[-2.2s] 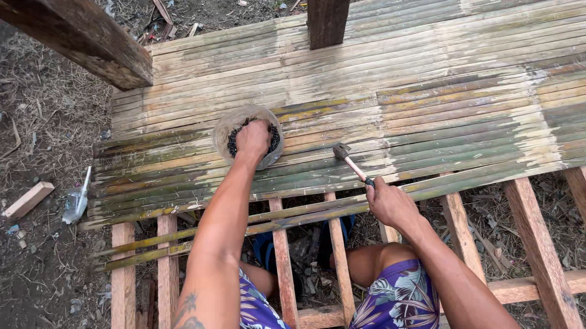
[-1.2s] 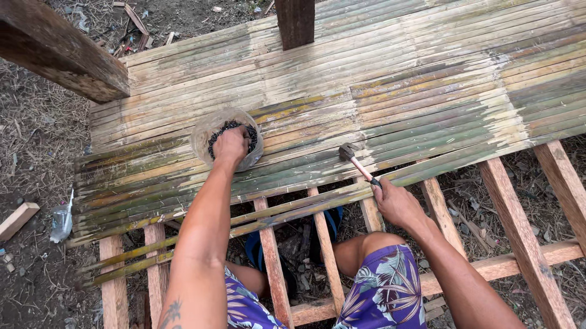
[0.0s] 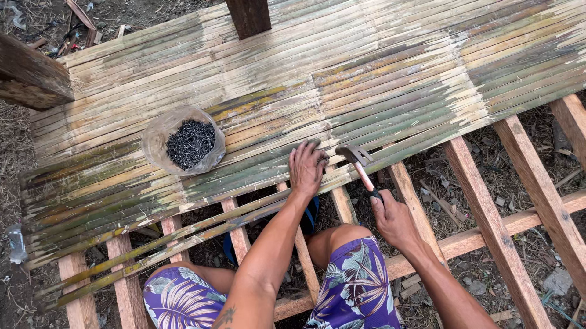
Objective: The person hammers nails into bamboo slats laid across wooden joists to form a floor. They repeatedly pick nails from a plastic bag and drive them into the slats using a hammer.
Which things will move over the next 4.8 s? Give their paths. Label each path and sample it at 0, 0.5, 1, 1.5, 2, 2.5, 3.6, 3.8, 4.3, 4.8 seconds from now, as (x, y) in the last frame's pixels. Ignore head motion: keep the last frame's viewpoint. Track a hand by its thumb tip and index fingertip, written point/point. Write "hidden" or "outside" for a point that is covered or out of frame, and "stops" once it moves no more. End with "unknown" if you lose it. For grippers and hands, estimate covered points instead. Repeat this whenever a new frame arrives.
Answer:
claw hammer: (362, 173) (366, 166) (388, 185) (349, 173) (331, 149) (294, 162) (288, 183) (290, 183) (290, 181) (288, 176)
left hand: (325, 163)/(325, 159) (320, 173)/(318, 145) (317, 173)/(313, 145) (319, 172)/(311, 141) (207, 131)/(207, 125) (208, 135)/(204, 131) (279, 175)/(276, 169) (278, 177)/(277, 171) (265, 179)/(264, 159) (260, 175)/(264, 162)
right hand: (374, 199)/(378, 202) (380, 196)/(381, 199) (390, 205)/(380, 196) (366, 197)/(374, 201) (334, 171)/(344, 179) (295, 187)/(302, 190) (297, 216)/(304, 212) (297, 215)/(305, 211) (295, 210)/(303, 209) (293, 211)/(298, 204)

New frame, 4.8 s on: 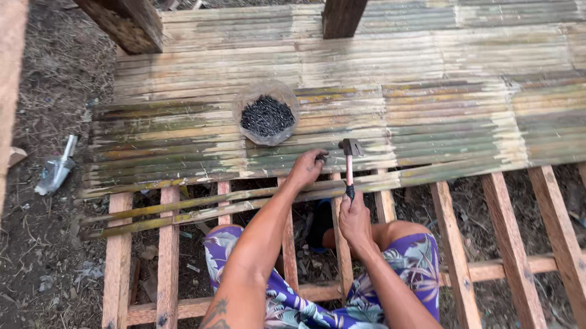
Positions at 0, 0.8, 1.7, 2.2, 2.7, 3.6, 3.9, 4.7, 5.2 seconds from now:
claw hammer: (350, 169) (327, 158) (308, 177) (301, 183) (304, 176) (308, 186) (303, 173) (302, 171) (296, 175)
left hand: (320, 163)/(326, 152) (284, 114)/(280, 110) (268, 174)/(267, 168) (284, 176)/(282, 169) (265, 174)/(272, 170) (265, 176)/(270, 168) (282, 149)/(281, 144) (278, 126)/(279, 127) (260, 118)/(258, 117)
right hand: (347, 202)/(351, 197) (329, 180)/(335, 179) (319, 200)/(323, 200) (313, 205)/(320, 207) (314, 199)/(320, 201) (316, 204)/(322, 201) (317, 191)/(323, 191) (315, 189)/(320, 188) (307, 193)/(315, 194)

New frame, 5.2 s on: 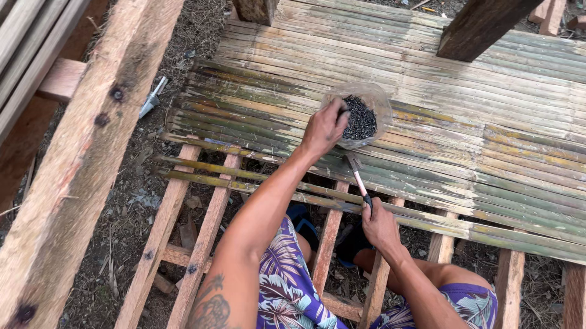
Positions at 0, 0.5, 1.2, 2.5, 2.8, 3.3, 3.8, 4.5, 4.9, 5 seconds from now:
claw hammer: (359, 181) (304, 176) (247, 149) (248, 140) (237, 138) (283, 154) (321, 168) (325, 177) (316, 171) (306, 171)
left hand: (345, 114)/(343, 112) (272, 160)/(273, 153) (229, 147)/(226, 141) (213, 139)/(200, 139) (214, 139)/(197, 137) (218, 161)/(211, 143) (301, 116)/(303, 110) (352, 108)/(350, 104) (266, 151)/(269, 146) (269, 158)/(270, 152)
right hand: (365, 203)/(371, 207) (315, 201)/(321, 202) (261, 173)/(263, 165) (257, 163)/(260, 161) (253, 164)/(258, 162) (263, 166)/(264, 162) (335, 190)/(340, 188) (338, 193)/(342, 193) (326, 195)/(330, 193) (317, 195)/(323, 195)

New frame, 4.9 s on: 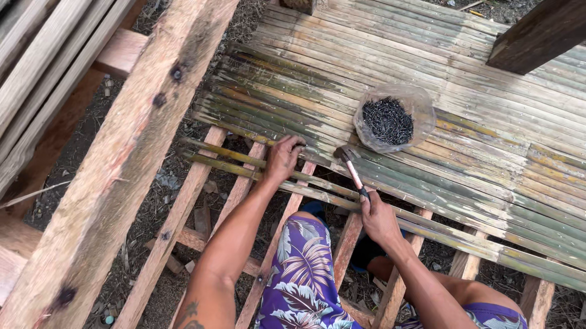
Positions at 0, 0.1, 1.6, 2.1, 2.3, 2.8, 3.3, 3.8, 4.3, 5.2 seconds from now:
claw hammer: (353, 173) (344, 172) (389, 183) (360, 167) (364, 170) (364, 172) (348, 165) (247, 129) (236, 134) (234, 126)
left hand: (303, 147)/(307, 142) (304, 154)/(306, 148) (294, 158)/(295, 156) (321, 134)/(320, 130) (394, 131)/(395, 126) (385, 124)/(385, 126) (296, 118)/(298, 114) (217, 141)/(214, 138) (218, 142)/(216, 142) (218, 168)/(219, 165)
right hand: (362, 198)/(365, 196) (354, 197)/(359, 198) (362, 205)/(359, 198) (369, 188)/(376, 190) (373, 189)/(378, 190) (374, 190)/(379, 192) (352, 187)/(360, 190) (260, 146)/(264, 141) (237, 130)/(240, 127) (245, 136)/(253, 135)

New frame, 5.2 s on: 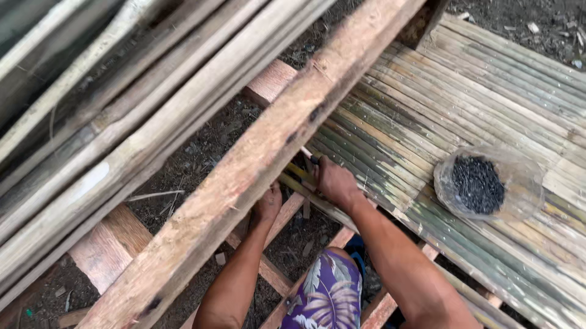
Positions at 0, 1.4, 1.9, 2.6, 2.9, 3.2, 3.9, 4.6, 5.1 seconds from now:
claw hammer: (308, 154) outside outside outside outside outside outside outside outside
long bamboo slat: (478, 302) (478, 302) (478, 302) (478, 302) (478, 302) (478, 302) (478, 302) (491, 315) (510, 326)
left hand: (277, 186)/(277, 182) outside outside outside outside outside outside outside outside
right hand: (317, 166)/(323, 166) outside outside outside outside outside outside outside outside

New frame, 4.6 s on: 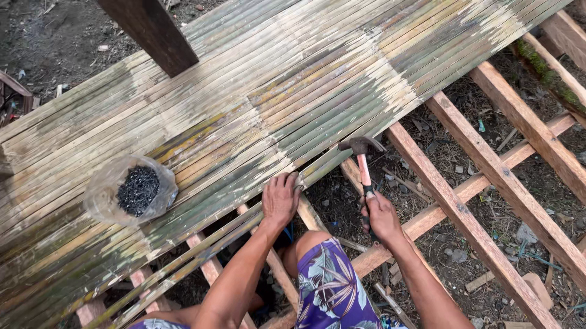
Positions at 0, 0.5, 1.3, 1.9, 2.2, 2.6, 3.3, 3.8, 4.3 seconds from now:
claw hammer: (364, 170) (372, 183) (396, 180) (342, 152) (308, 173) (266, 177) (309, 182) (308, 173) (320, 163)
long bamboo slat: (247, 217) (256, 209) (252, 213) (243, 205) (225, 208) stops
left hand: (301, 188)/(296, 173) (286, 190)/(277, 165) (287, 188)/(277, 161) (280, 181)/(271, 157) (157, 162)/(153, 159) (157, 191)/(160, 186) (276, 173)/(273, 167) (280, 181)/(272, 161) (273, 186)/(262, 159)
right hand: (370, 197)/(362, 204) (375, 208)/(369, 214) (368, 185)/(365, 185) (351, 176)/(346, 186) (323, 182)/(322, 195) (286, 184)/(293, 200) (322, 202)/(327, 198) (322, 197)/(326, 200) (323, 192)/(323, 194)

